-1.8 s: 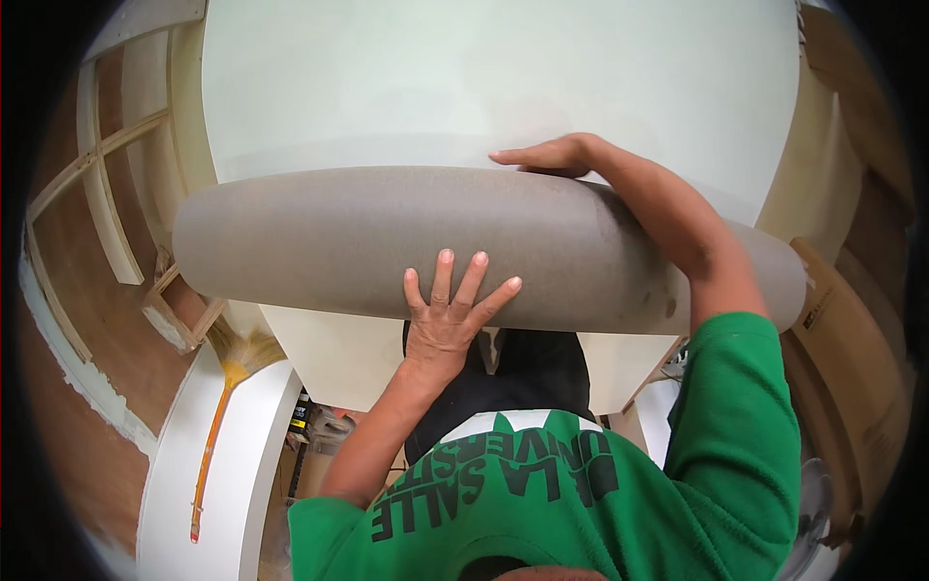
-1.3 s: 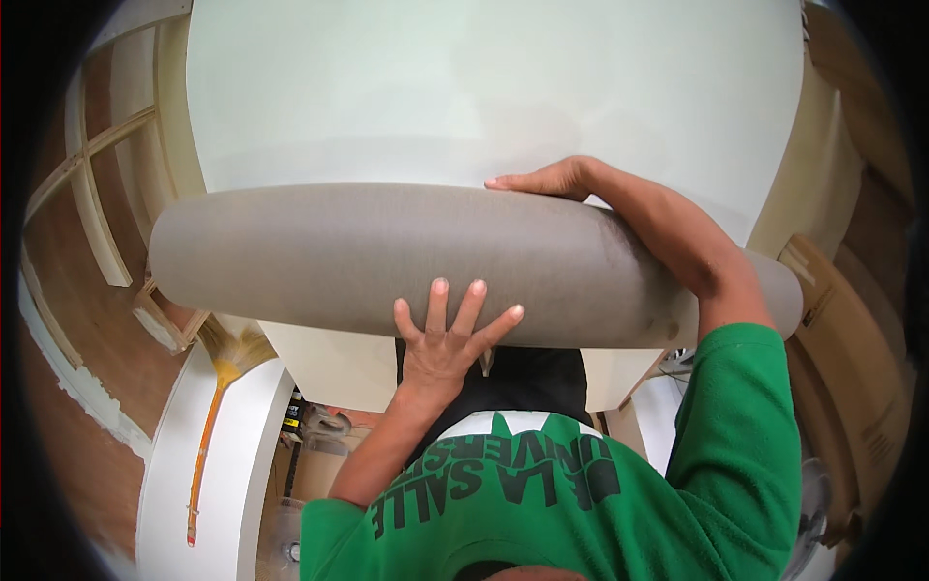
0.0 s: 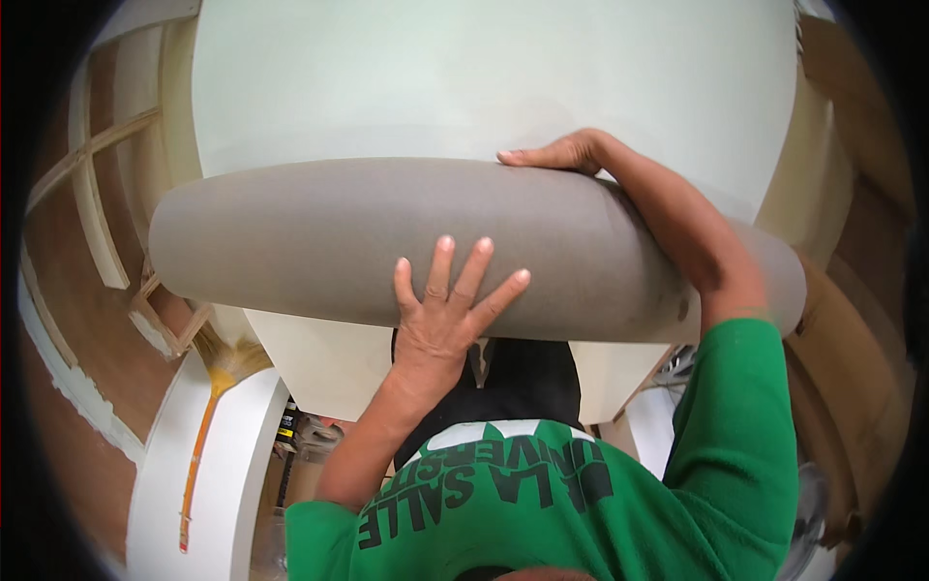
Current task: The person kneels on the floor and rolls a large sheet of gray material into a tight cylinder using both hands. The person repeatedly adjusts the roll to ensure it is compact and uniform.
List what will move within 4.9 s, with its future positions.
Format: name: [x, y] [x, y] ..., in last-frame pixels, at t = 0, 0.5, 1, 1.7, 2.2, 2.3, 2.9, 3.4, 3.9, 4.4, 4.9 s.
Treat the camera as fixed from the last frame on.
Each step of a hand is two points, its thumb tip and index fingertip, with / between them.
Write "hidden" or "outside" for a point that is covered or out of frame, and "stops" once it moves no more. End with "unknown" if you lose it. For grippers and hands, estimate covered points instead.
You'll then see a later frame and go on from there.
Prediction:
large gray sheet roll: [476, 248] [479, 260] [468, 256] [461, 260] [547, 263] [536, 267] [484, 258] [462, 257] [497, 262] [518, 266] [475, 256]
left hand: [455, 304]/[521, 271] [459, 308]/[521, 282] [467, 300]/[524, 266] [466, 300]/[525, 252] [454, 317]/[502, 240] [452, 315]/[500, 247] [482, 313]/[528, 306] [490, 313]/[526, 300] [473, 315]/[513, 298] [464, 319]/[504, 284] [478, 304]/[529, 269]
right hand: [500, 153]/[511, 161] [488, 179]/[493, 198] [489, 178]/[500, 189] [482, 180]/[479, 203] [472, 202]/[495, 197] [472, 204]/[492, 200] [488, 187]/[501, 192] [491, 193]/[526, 203] [491, 230]/[507, 205] [481, 218]/[500, 208] [498, 190]/[512, 195]

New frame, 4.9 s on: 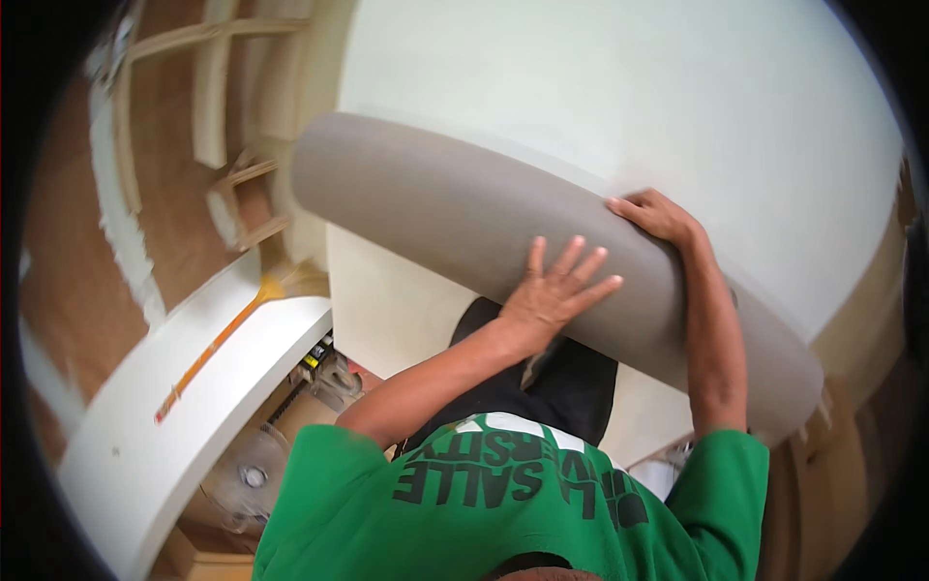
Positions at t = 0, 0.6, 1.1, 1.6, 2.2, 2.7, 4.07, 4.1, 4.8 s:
large gray sheet roll: [566, 257] [568, 263] [637, 297] [641, 296] [592, 256] [587, 238] [653, 227] [662, 232] [667, 186]
left hand: [555, 301]/[611, 282] [565, 315]/[633, 263] [541, 318]/[622, 233] [542, 308]/[624, 224] [589, 282]/[625, 197] [632, 287]/[630, 221] [684, 158]/[673, 140] [674, 172]/[667, 147] [683, 163]/[670, 113]
right hand: [604, 205]/[613, 216] [619, 192]/[628, 203] [601, 206]/[623, 210] [602, 294]/[653, 247] [639, 262]/[682, 219] [667, 230]/[690, 206] [644, 261]/[708, 196] [647, 258]/[708, 195] [700, 139]/[718, 135]

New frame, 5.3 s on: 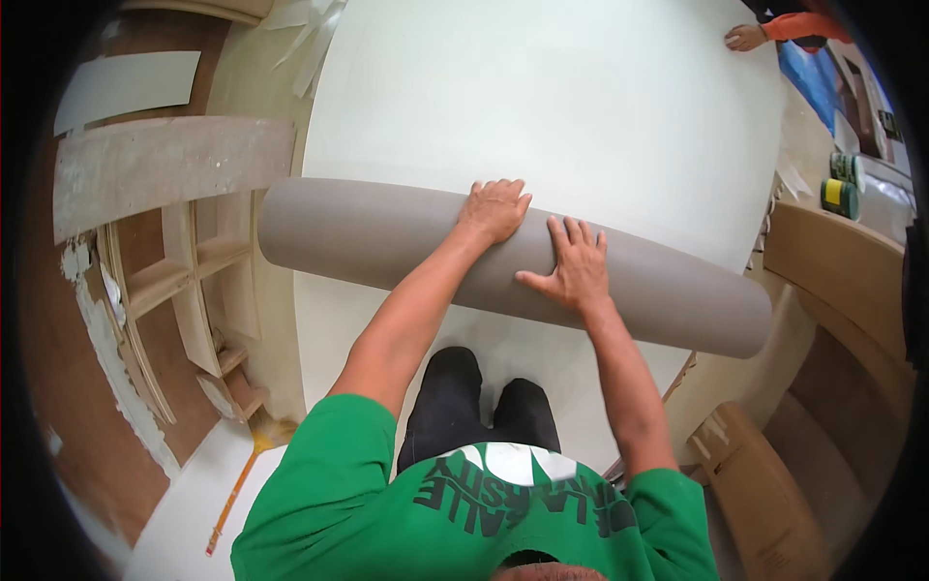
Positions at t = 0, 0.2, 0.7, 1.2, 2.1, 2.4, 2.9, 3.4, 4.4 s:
large gray sheet roll: [518, 261] [520, 241] [520, 188] [575, 168] [532, 90] [541, 76] [555, 50] [583, 44] [518, 17]
left hand: [532, 208]/[520, 192] [523, 244]/[513, 210] [527, 170]/[507, 135] [512, 102]/[490, 85] [540, 67]/[523, 43] [531, 49]/[514, 37] [544, 24]/[535, 6] [540, 24]/[528, 4] [320, 6]/[297, 28]
right hand: [523, 277]/[558, 220] [539, 239]/[569, 194] [557, 136]/[571, 141] [531, 175]/[565, 123] [564, 45]/[580, 50] [556, 71]/[579, 44] [552, 29]/[571, 35] [556, 1]/[569, 14] [577, 10]/[592, 6]

